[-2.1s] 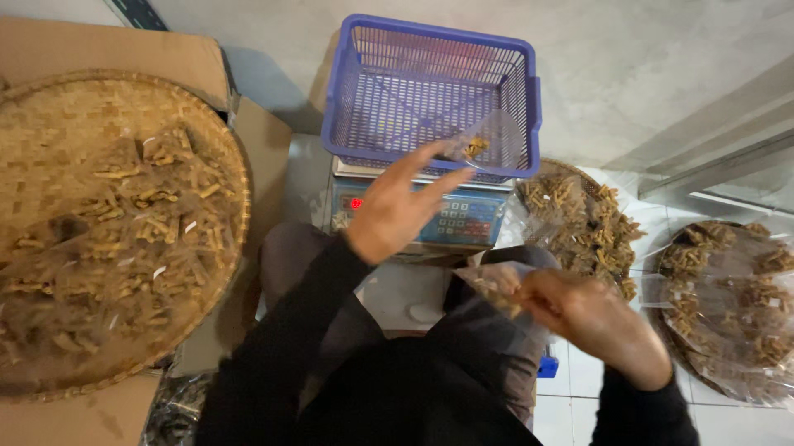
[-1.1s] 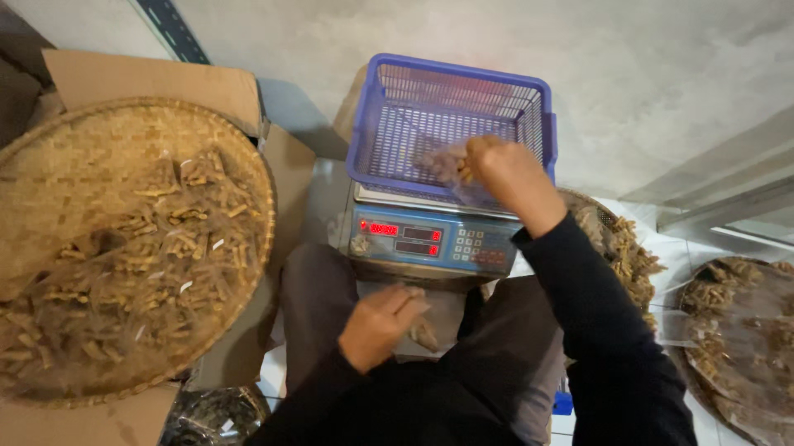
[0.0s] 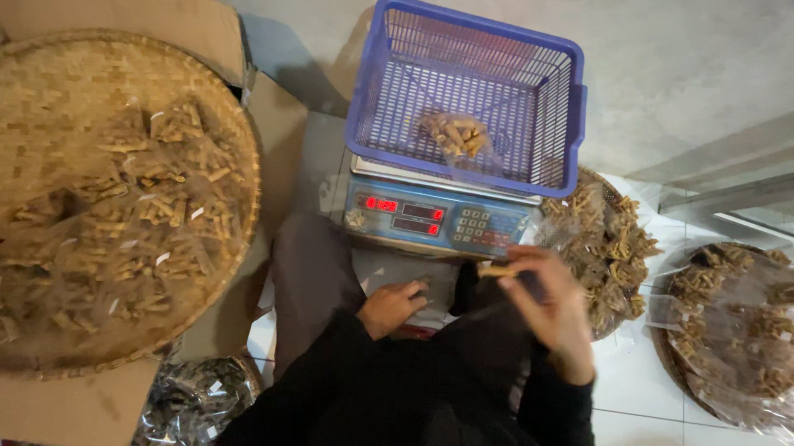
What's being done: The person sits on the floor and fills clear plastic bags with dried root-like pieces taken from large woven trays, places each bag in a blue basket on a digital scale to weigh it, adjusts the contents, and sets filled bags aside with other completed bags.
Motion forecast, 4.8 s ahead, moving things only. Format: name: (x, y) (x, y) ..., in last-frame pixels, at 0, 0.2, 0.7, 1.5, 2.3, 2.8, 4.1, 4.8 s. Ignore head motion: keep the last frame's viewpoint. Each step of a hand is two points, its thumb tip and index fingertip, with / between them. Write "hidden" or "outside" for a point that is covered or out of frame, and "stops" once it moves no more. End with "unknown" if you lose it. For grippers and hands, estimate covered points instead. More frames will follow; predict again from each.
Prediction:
clear bag of dried roots with white label: hidden hidden (432, 300) (430, 301) (424, 303) (421, 302) (414, 288) (419, 290)
dried root piece: (495, 270) (443, 297) hidden hidden hidden hidden hidden hidden
left hand: (416, 309)/(421, 304) (417, 309)/(424, 304) (416, 311)/(422, 306) (413, 310)/(418, 306) (400, 307)/(408, 302) (400, 306)/(408, 300) unknown
right hand: (501, 281)/(510, 267) (449, 300)/(454, 290) (453, 290)/(455, 279) (444, 312)/(439, 292) (436, 305)/(438, 301) (432, 304)/(437, 303) (435, 292)/(433, 287) (447, 295)/(443, 293)

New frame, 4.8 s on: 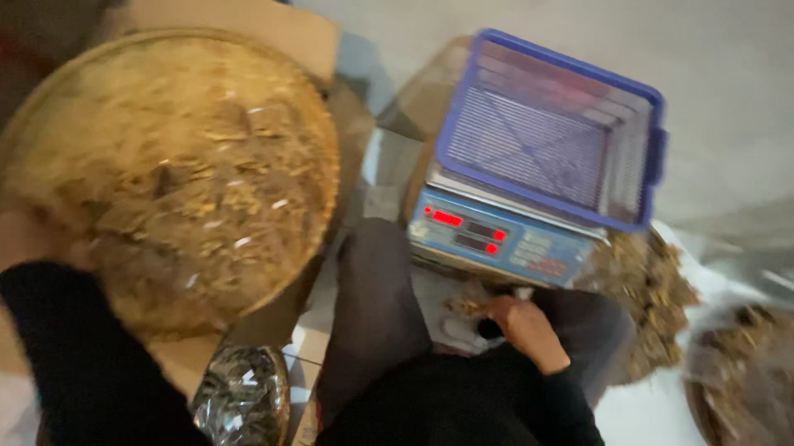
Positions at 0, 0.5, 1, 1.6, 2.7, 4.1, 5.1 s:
clear bag of dried roots with white label: (468, 306) (534, 298) (467, 370) (460, 369) hidden (502, 365) (507, 351)
clear bag of dried roots: hidden hidden hidden hidden hidden (668, 153) (551, 175)
right hand: (494, 315)/(490, 313) (568, 339)/(556, 318) (547, 395)/(538, 369) (670, 381)/(685, 384) (657, 248)/(661, 243) outside (587, 152)/(625, 119)

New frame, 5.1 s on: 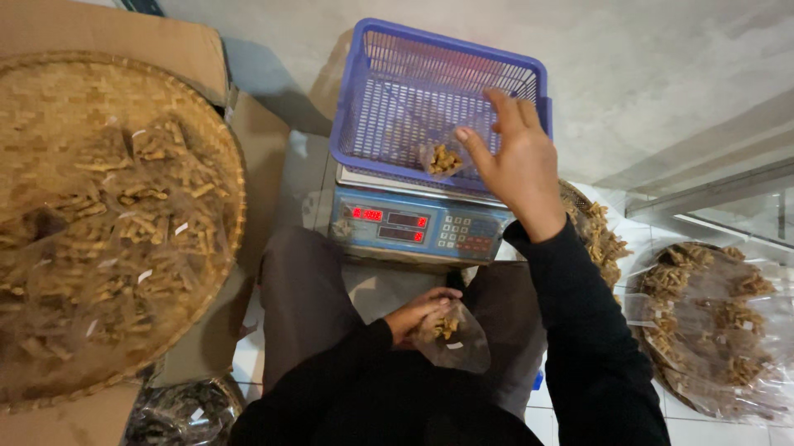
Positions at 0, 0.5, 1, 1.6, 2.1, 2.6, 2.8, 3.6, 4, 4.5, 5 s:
clear bag of dried roots with white label: (448, 333) (451, 329) (441, 300) (430, 298) (416, 295) (422, 286) (409, 286) (433, 316) stops
handful of dried root pieces: hidden hidden hidden hidden hidden (497, 272) (492, 271) (473, 138) hidden hidden hidden
left hand: (448, 301)/(461, 294) (443, 293)/(454, 285) (419, 285)/(402, 254) (406, 297)/(394, 258) (389, 297)/(374, 254) (382, 280)/(389, 266) (379, 275)/(393, 264) (398, 290)/(410, 278) (402, 291)/(412, 284) stops
right hand: (462, 131)/(488, 96) (555, 211)/(572, 184) (549, 303)/(532, 288) (518, 283)/(511, 276) (477, 274)/(466, 272) (521, 260)/(505, 257) (515, 252)/(500, 249) (454, 153)/(458, 139) (478, 153)/(490, 134) (473, 133)/(485, 129) (469, 123)/(480, 116)

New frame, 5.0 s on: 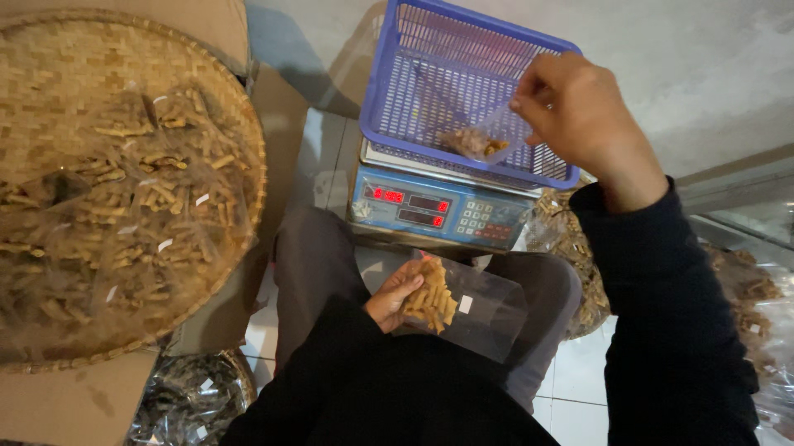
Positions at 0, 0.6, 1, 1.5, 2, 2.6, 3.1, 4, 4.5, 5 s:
clear bag of dried roots with white label: (454, 302) (454, 303) (452, 301) (451, 294) (442, 296) (504, 315) (498, 324) (481, 297) (474, 290) (480, 298)
left hand: (421, 276)/(430, 267) (419, 277)/(430, 267) (416, 277)/(427, 265) (416, 281)/(421, 255) (409, 280)/(412, 262) (427, 264)/(430, 253) (508, 131)/(489, 91) unknown
right hand: (512, 102)/(523, 96) (517, 87)/(534, 85) (578, 200)/(583, 189) (529, 321)/(516, 310) (499, 305)/(488, 285) (545, 336)/(541, 315) (539, 338)/(535, 320) (530, 309)/(525, 293) (517, 310)/(513, 293) (502, 327)/(501, 308)

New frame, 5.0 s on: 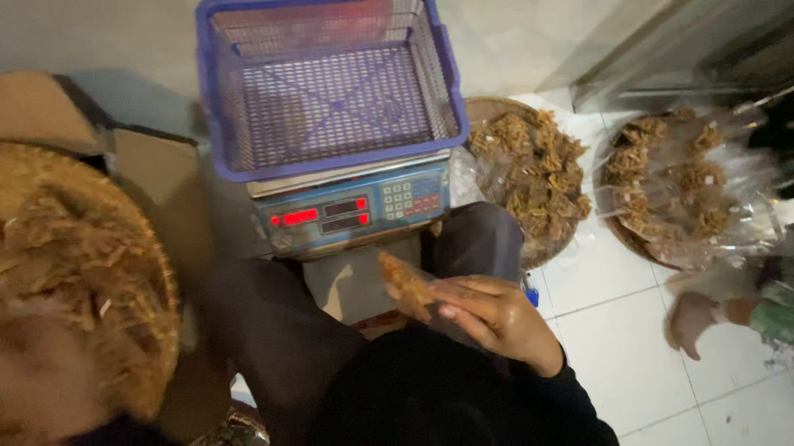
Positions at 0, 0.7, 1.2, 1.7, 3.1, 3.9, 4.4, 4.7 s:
clear bag of dried roots with white label: (413, 290) (359, 322) (390, 339) (395, 321) (412, 324) (416, 324) (417, 318) (420, 306)
clear bag of dried roots: hidden hidden hidden hidden (544, 68) (354, 111) (357, 121) (357, 121)
left hand: (71, 295)/(23, 274) (363, 287)/(382, 268) (387, 285)/(397, 296) (388, 285)/(400, 293) (413, 281)/(421, 292) (413, 278)/(409, 305) (410, 267)/(400, 313) (397, 262)/(416, 289)
right hand: (443, 310)/(437, 291) (594, 235)/(581, 226) (497, 192)/(494, 193) (496, 143)/(489, 144) (633, 28)/(635, 19) (380, 135)/(375, 126) (478, 190)/(486, 168) (518, 231)/(520, 211)

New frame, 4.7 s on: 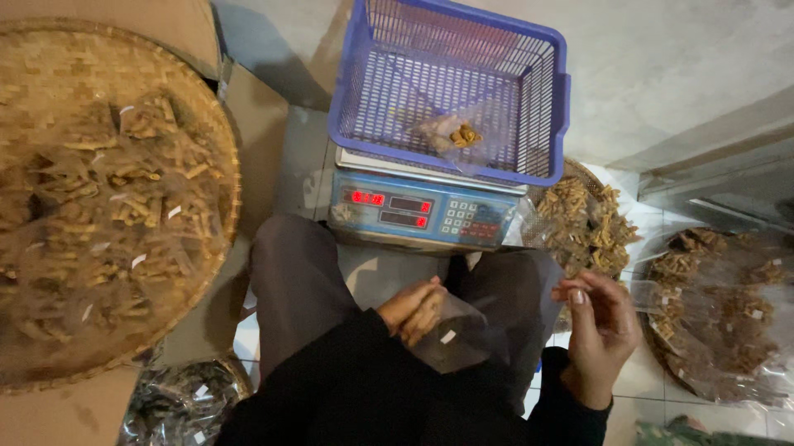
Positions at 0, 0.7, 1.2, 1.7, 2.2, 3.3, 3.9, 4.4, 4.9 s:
clear bag of dried roots with white label: (439, 327) (440, 295) (438, 296) (434, 295) (441, 316) (436, 298) (429, 289) stops
clear bag of dried roots: (455, 135) (455, 135) (455, 135) (455, 135) (455, 135) (455, 135) (370, 53) outside hidden
dried root piece: hidden hidden (475, 293) (499, 296) hidden hidden hidden hidden hidden
left hand: (432, 277)/(440, 310) (406, 268)/(412, 250) (415, 278)/(415, 252) (405, 262)/(425, 267) (418, 266)/(432, 277) (439, 203)/(412, 161) (333, 35)/(312, 6) outside outside
right hand: (575, 291)/(584, 273) (506, 296)/(497, 278) (488, 301)/(482, 278) (512, 306)/(506, 289) (538, 205)/(552, 173) (457, 288)/(458, 284) (453, 274)/(455, 271) stops

